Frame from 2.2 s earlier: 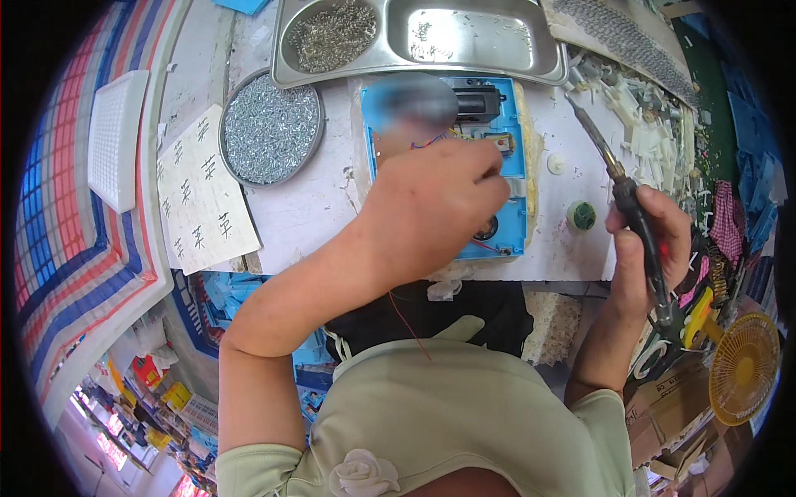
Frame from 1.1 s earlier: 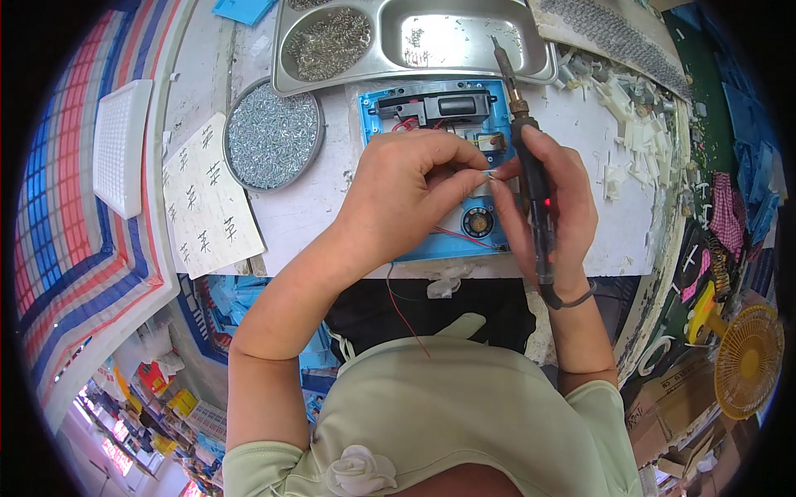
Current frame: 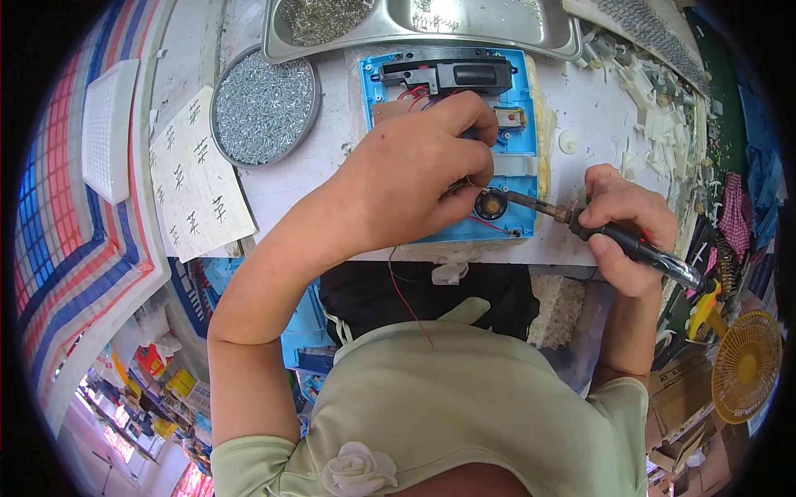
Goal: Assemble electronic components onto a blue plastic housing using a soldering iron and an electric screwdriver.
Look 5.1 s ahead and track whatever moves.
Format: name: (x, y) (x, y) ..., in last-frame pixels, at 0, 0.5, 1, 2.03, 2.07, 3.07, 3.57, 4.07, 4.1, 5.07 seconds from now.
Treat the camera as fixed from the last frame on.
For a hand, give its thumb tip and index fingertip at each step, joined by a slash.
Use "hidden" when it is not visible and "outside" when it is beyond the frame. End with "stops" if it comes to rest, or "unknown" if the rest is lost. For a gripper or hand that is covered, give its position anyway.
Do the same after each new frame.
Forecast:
black soldering iron: (612, 231) (607, 227) (626, 228) (617, 236) (617, 237) (636, 261) (731, 327) (723, 338) (721, 334) (712, 373)
thin blue wire: (470, 185) (475, 186) (477, 185) hidden hidden hidden hidden hidden hidden (449, 112)
left hand: (462, 191)/(472, 179) (465, 190)/(470, 180) (464, 188)/(471, 180) (470, 195)/(487, 186) (470, 196)/(487, 186) (472, 193)/(483, 187) (461, 191)/(475, 185) (451, 187)/(473, 175) (449, 187)/(473, 173) (471, 194)/(487, 186)
right hand: (591, 252)/(587, 215) (587, 242)/(581, 209) (613, 242)/(609, 208) (601, 251)/(599, 219) (600, 251)/(598, 219) (623, 270)/(624, 233) (734, 336)/(739, 325) (726, 309)/(726, 301) (725, 308)/(726, 299) (710, 398)/(717, 376)

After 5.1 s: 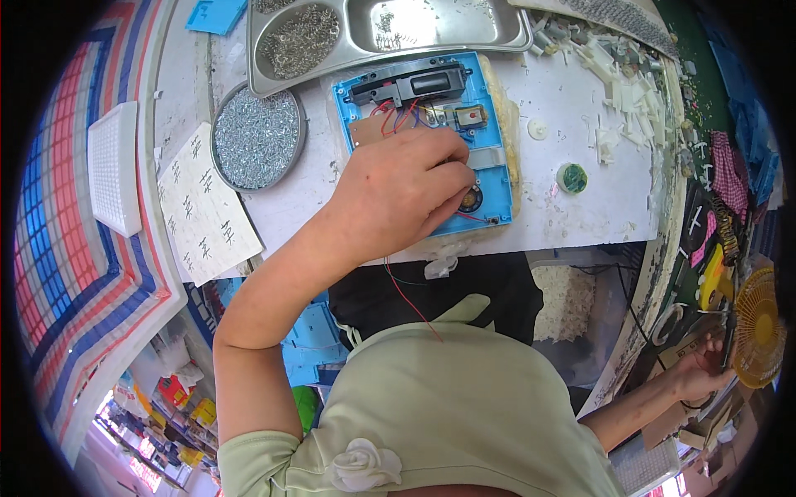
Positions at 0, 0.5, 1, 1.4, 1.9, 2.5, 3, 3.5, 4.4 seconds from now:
black soldering iron: (728, 342) (587, 254) (576, 247) (585, 251) (734, 339) (725, 296) hidden hidden hidden
thin blue wire: (420, 119) (422, 118) (420, 119) (421, 119) hidden hidden (415, 117) (446, 163) (467, 126)
left hand: (452, 191)/(464, 182) (454, 189)/(465, 180) (453, 192)/(466, 180) (453, 191)/(464, 181) (438, 185)/(448, 177) (440, 186)/(450, 178) (445, 186)/(473, 170) (413, 187)/(438, 167) (442, 174)/(457, 131)
right hand: (729, 367)/(733, 343) (580, 271)/(590, 251) (568, 259)/(577, 241) (578, 268)/(592, 244) (741, 362)/(743, 356) (732, 292)/(734, 279) (489, 233)/(505, 215) (478, 211)/(491, 203) (487, 117)/(509, 117)

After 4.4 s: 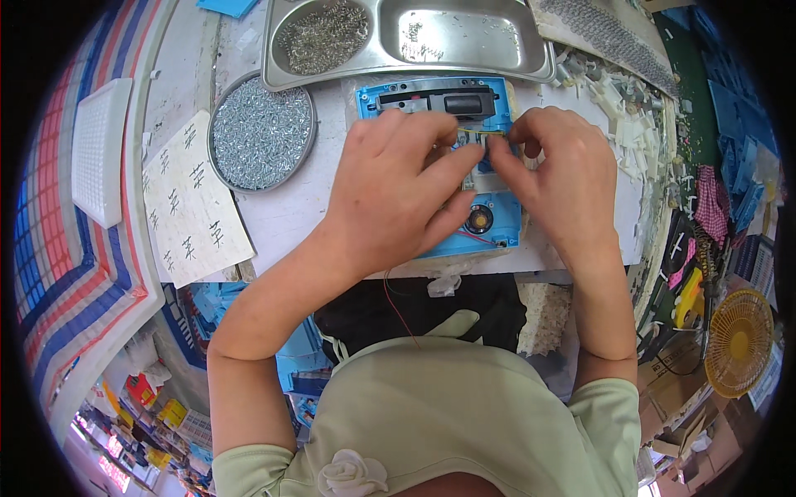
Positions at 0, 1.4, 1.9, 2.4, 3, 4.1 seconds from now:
blue plastic housing with electronics: (442, 168) (442, 168) (442, 168) (442, 168) (442, 168) (450, 248)
blue plastic back cover: hidden hidden hidden (739, 123) (453, 141) (441, 165)
left hand: (453, 194)/(476, 153) (462, 143)/(476, 131) (447, 159)/(502, 131) (468, 129)/(522, 88) (427, 191)/(398, 132) (408, 233)/(369, 153)
right hand: (501, 142)/(522, 144) (719, 71)/(725, 79) (731, 131)/(730, 116) unknown

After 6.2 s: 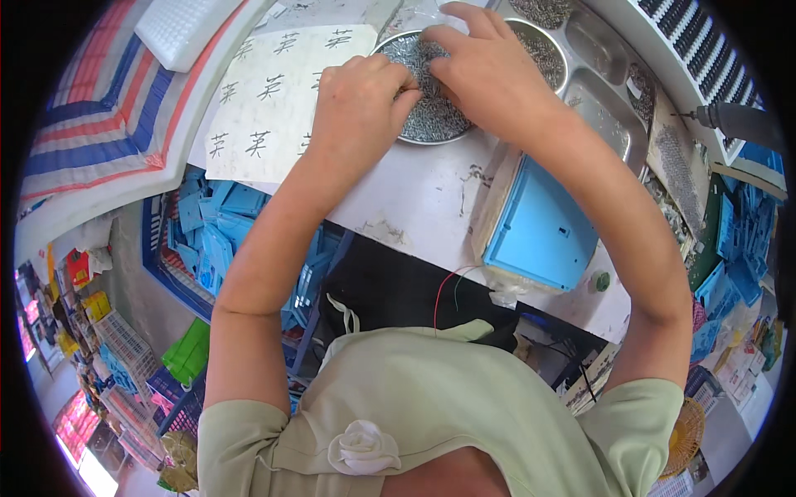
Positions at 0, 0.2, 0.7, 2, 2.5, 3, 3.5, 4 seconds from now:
grey electric screwdriver: (746, 123) (746, 123) (746, 123) hidden hidden hidden hidden (691, 371)
left hand: (414, 93)/(408, 89) (412, 79)/(399, 78) (415, 79)/(404, 74) (531, 150)/(511, 133) (565, 261)/(571, 254) (498, 157)/(504, 129) (406, 72)/(400, 68) (555, 284)/(568, 273)
right hand: (446, 67)/(446, 57) (448, 58)/(451, 53) (629, 163)/(626, 155) (585, 226)/(593, 216) (589, 239)/(600, 216) (663, 226)/(674, 210) unknown

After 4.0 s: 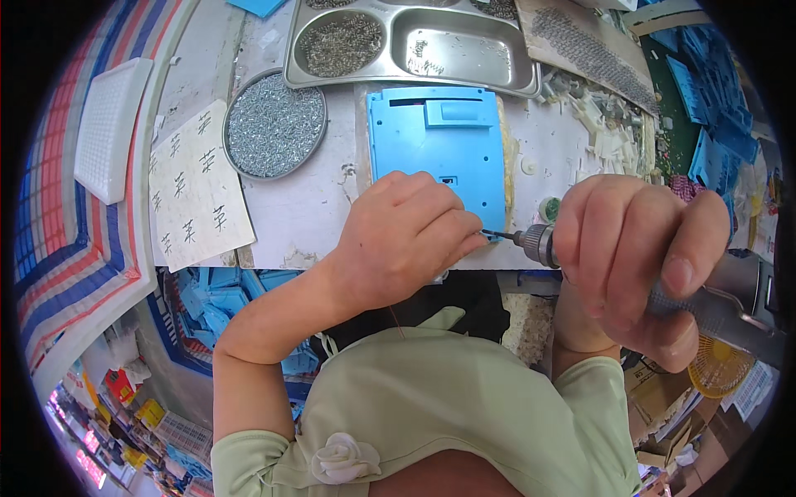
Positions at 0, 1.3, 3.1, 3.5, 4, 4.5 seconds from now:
grey electric screwdriver: (678, 288) (639, 304) (645, 208) (624, 125) (474, 7) (465, 40)
left hand: (471, 241)/(470, 225) (443, 217)/(425, 209) (436, 208)/(424, 196) (402, 190)/(390, 183) (428, 210)/(416, 206) (424, 202)/(411, 207)
right hand: (657, 359)/(680, 274) (545, 300)/(573, 280) (586, 298)/(555, 167) (557, 83)/(489, 40) (350, 25)/(363, 34) (344, 77)/(370, 69)

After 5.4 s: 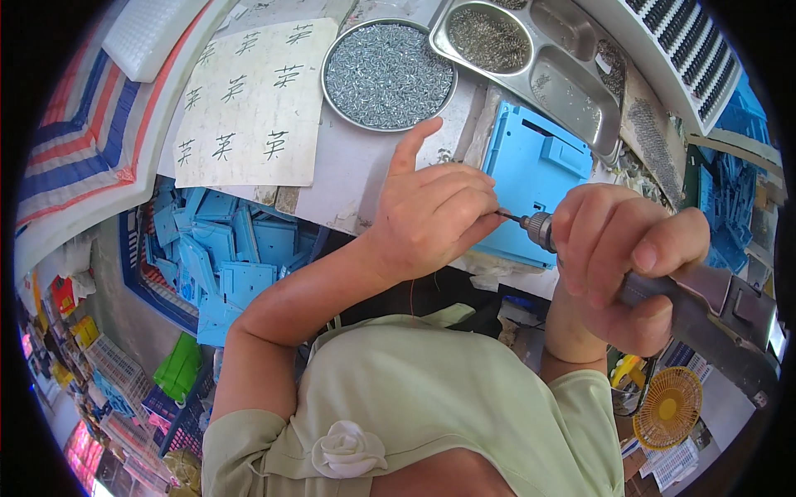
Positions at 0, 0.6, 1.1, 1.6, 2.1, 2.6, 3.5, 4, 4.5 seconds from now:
blue plastic housing with electronics: hidden hidden hidden hidden hidden hidden (207, 278) (252, 286) (252, 286)
blue plastic back cover: (532, 184) (532, 184) (532, 184) (532, 184) (532, 184) (532, 184) (209, 270) (249, 285) (249, 285)
grey electric screwdriver: (678, 298) (636, 281) (662, 315) (629, 336) (668, 335) (696, 248) (724, 262) (697, 177) (713, 105)
left hand: (494, 219)/(490, 208) (393, 74)/(382, 75) (467, 237)/(472, 225) (453, 238)/(480, 206) (493, 210)/(527, 202) (509, 232)/(532, 215) (207, 297)/(205, 300) (250, 336)/(242, 342) (272, 384)/(275, 406)
right hand: (651, 332)/(648, 259) (542, 273)/(565, 230) (640, 359)/(637, 286) (562, 364)/(577, 299) (625, 335)/(637, 300) (667, 205)/(663, 196) (725, 254)/(725, 227) (735, 147)/(716, 154) (729, 83)/(719, 58)

